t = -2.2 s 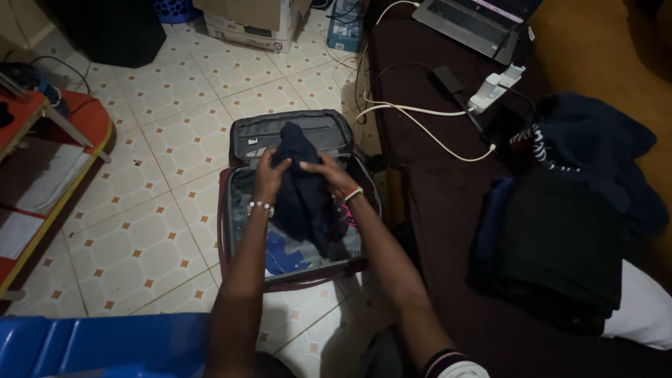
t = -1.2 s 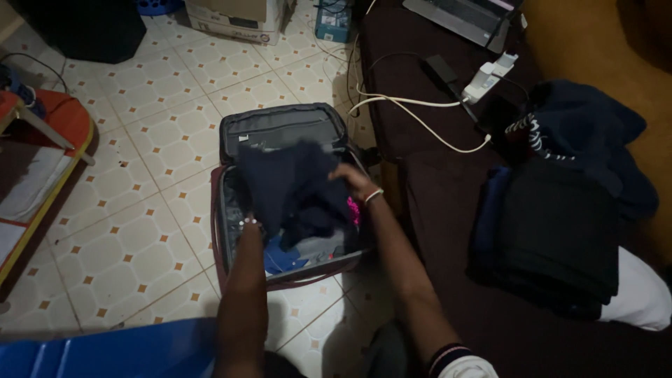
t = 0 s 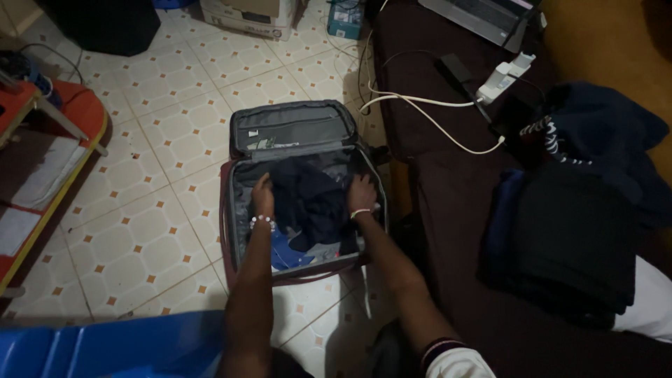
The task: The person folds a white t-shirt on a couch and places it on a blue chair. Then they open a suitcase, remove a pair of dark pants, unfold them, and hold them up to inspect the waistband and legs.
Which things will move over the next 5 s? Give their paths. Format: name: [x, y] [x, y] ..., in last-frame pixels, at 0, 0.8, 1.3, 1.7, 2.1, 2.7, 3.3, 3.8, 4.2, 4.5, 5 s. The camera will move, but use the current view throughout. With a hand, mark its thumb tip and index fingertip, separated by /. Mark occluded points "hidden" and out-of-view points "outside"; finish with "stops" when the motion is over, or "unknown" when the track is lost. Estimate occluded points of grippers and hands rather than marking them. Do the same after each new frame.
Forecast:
dark navy pants: [310, 202] [301, 200] [288, 162] [284, 145] [305, 146] [215, 111] [222, 118] [198, 108] [195, 111] [196, 114] [199, 119]
blue necktie: [287, 253] [287, 253] [287, 253] [287, 253] [287, 253] [287, 253] [278, 261] [299, 254] [312, 247] [307, 204] [310, 214]
dark patterned cloth with pink: hidden [336, 187] [322, 201] stops
left hand: [275, 180]/[268, 170] [259, 169]/[259, 165] [240, 134]/[245, 119] [257, 121]/[246, 106] [301, 158]/[299, 141] [234, 119]/[216, 120] [238, 125]/[223, 126] [221, 111]/[208, 113] [214, 116]/[205, 122] [216, 119]/[206, 125] [221, 123]/[205, 127]
right hand: [354, 183]/[359, 177] [340, 196]/[346, 175] [323, 152]/[323, 149] [318, 127]/[316, 119] [308, 120]/[314, 129] [299, 234]/[303, 229] [272, 259]/[259, 247] [301, 240]/[301, 241] [327, 222]/[332, 215] [339, 159]/[338, 165] [342, 184]/[350, 179]

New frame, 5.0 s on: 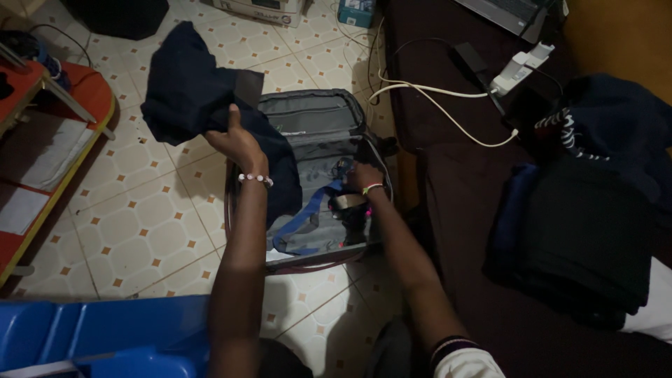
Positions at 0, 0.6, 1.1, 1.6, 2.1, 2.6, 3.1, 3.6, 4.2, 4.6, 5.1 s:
dark navy pants: [210, 100] [211, 107] [217, 109] [218, 110] [222, 117] [225, 116] [225, 120] [227, 122] [232, 121] [236, 119] [221, 100]
blue necktie: [315, 204] [354, 160] [420, 178] [355, 202] [367, 210] [340, 161] [331, 221] [346, 217] [354, 199] [346, 195] [354, 208]
dark patterned cloth with pink: [353, 208] [353, 208] [353, 208] [353, 208] [353, 208] [353, 208] [353, 208] [349, 174] [348, 178] [354, 178] [367, 209]
left hand: [232, 106]/[215, 109] [230, 110]/[218, 120] [237, 112]/[223, 119] [238, 114]/[227, 126] [242, 117]/[223, 123] [247, 119]/[227, 123] [246, 121]/[227, 126] [249, 122]/[231, 128] [254, 122]/[234, 126] [259, 123]/[238, 123] [246, 105]/[232, 111]
right hand: [347, 176]/[355, 171] [388, 84]/[381, 79] [532, 76]/[557, 69] [336, 154]/[337, 148] [317, 212]/[322, 212] [340, 132]/[338, 122] [324, 199]/[324, 191] [355, 189]/[357, 184] [364, 164]/[363, 149] [343, 207]/[352, 175] [302, 226]/[300, 214]

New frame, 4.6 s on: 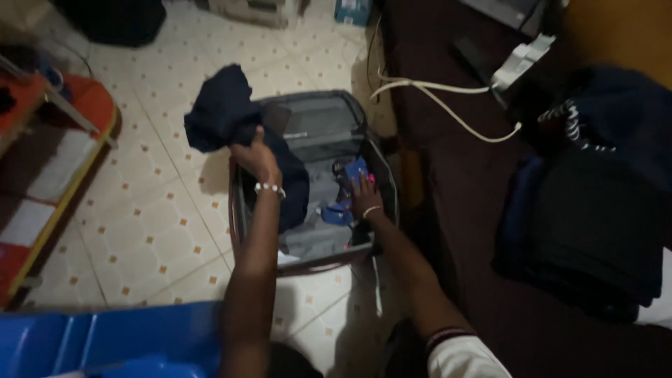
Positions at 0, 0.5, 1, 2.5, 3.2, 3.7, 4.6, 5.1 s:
dark navy pants: [237, 124] [222, 106] [235, 105] [335, 166] [326, 162] [318, 150] [338, 130] [380, 84]
dark patterned cloth with pink: [355, 176] [369, 206] [369, 206] [369, 206] [369, 206] [369, 206] hidden hidden
left hand: [260, 127]/[239, 128] [246, 110]/[232, 117] [256, 113]/[236, 111] [309, 131]/[317, 124] [302, 132]/[298, 101] [299, 109]/[293, 103] [323, 89]/[304, 81] [430, 123]/[383, 71]
right hand: [345, 207]/[353, 175] [305, 228]/[303, 215] [271, 237]/[263, 231] [370, 109]/[355, 98] [362, 132]/[361, 118] [357, 116]/[368, 94] [374, 111]/[393, 88] [395, 164]/[398, 102]

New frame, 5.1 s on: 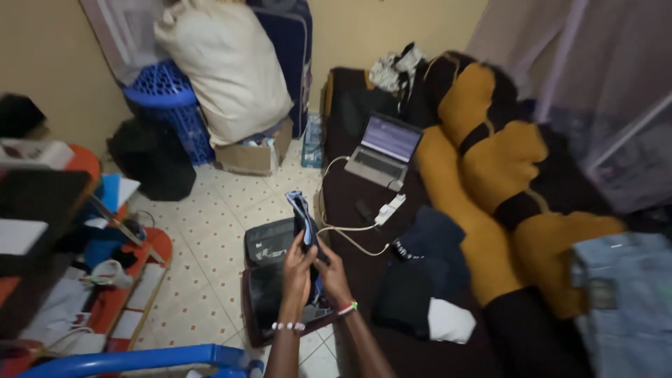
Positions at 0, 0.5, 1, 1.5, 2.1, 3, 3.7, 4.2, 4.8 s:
dark navy pants: [304, 236] [317, 244] [366, 281] [334, 170] [296, 7] [300, 144] [297, 122] [280, 110] [316, 151]
left hand: [314, 249]/[306, 231] [220, 202]/[231, 217] [157, 173]/[170, 185] outside/[172, 35] outside [125, 6]/[116, 14] outside outside outside
right hand: [312, 258]/[312, 238] [414, 205]/[399, 210] [536, 186]/[524, 202] [479, 64]/[472, 71] outside [455, 43]/[453, 56] [520, 26]/outside [478, 30]/[501, 18] [526, 17]/[536, 3]

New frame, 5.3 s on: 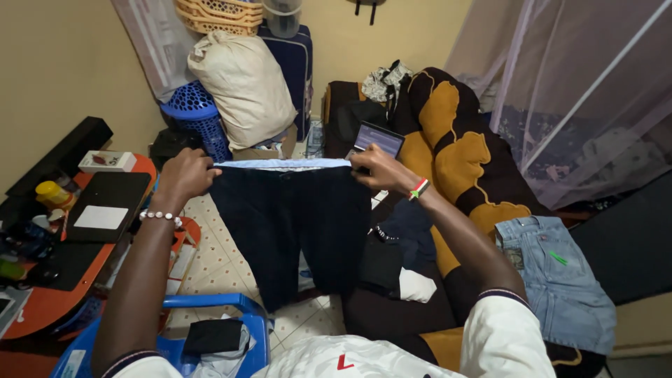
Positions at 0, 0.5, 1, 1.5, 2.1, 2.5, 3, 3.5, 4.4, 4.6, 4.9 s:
dark navy pants: [294, 215] [292, 216] [296, 217] [299, 216] [299, 216] [305, 216] [300, 216] [306, 222] [323, 232] [315, 228] [308, 218]
left hand: [219, 172]/[208, 169] [228, 172]/[217, 166] [236, 177]/[229, 160] [233, 175]/[223, 174] [221, 179]/[226, 173] [254, 196]/[235, 179] [245, 181]/[243, 175] [242, 188]/[247, 178] [305, 168]/[308, 155] [307, 183]/[315, 167] [291, 168]/[298, 160]
right hand: [356, 178]/[358, 173] [363, 192]/[356, 187] [370, 180]/[366, 175] [356, 170]/[356, 164] [352, 165]/[354, 162] [353, 161]/[353, 159] [347, 173]/[352, 164] [346, 164]/[348, 167] [337, 176]/[325, 170] [326, 185]/[314, 183] [345, 183]/[337, 165]

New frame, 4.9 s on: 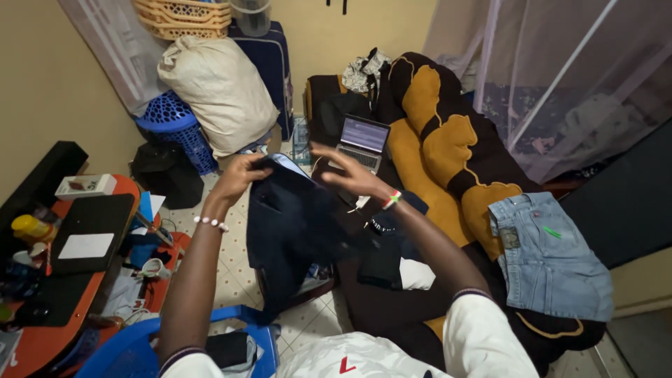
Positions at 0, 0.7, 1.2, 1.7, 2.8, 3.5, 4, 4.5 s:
dark navy pants: [292, 220] [271, 190] [275, 186] [278, 199] [275, 221] [274, 219] [278, 227] [300, 233]
left hand: [270, 172]/[275, 162] [197, 143]/[190, 141] [187, 155]/[184, 146] [201, 168]/[195, 165] [203, 196]/[216, 186] [205, 182]/[206, 176] [205, 185]/[202, 184] [256, 207]/[249, 178]
right hand: [325, 182]/[315, 164] [341, 146]/[341, 146] [339, 118]/[336, 112] [345, 128]/[335, 113] [350, 164]/[330, 159] [333, 173]/[324, 164] [330, 181]/[322, 175] [322, 180]/[312, 175]

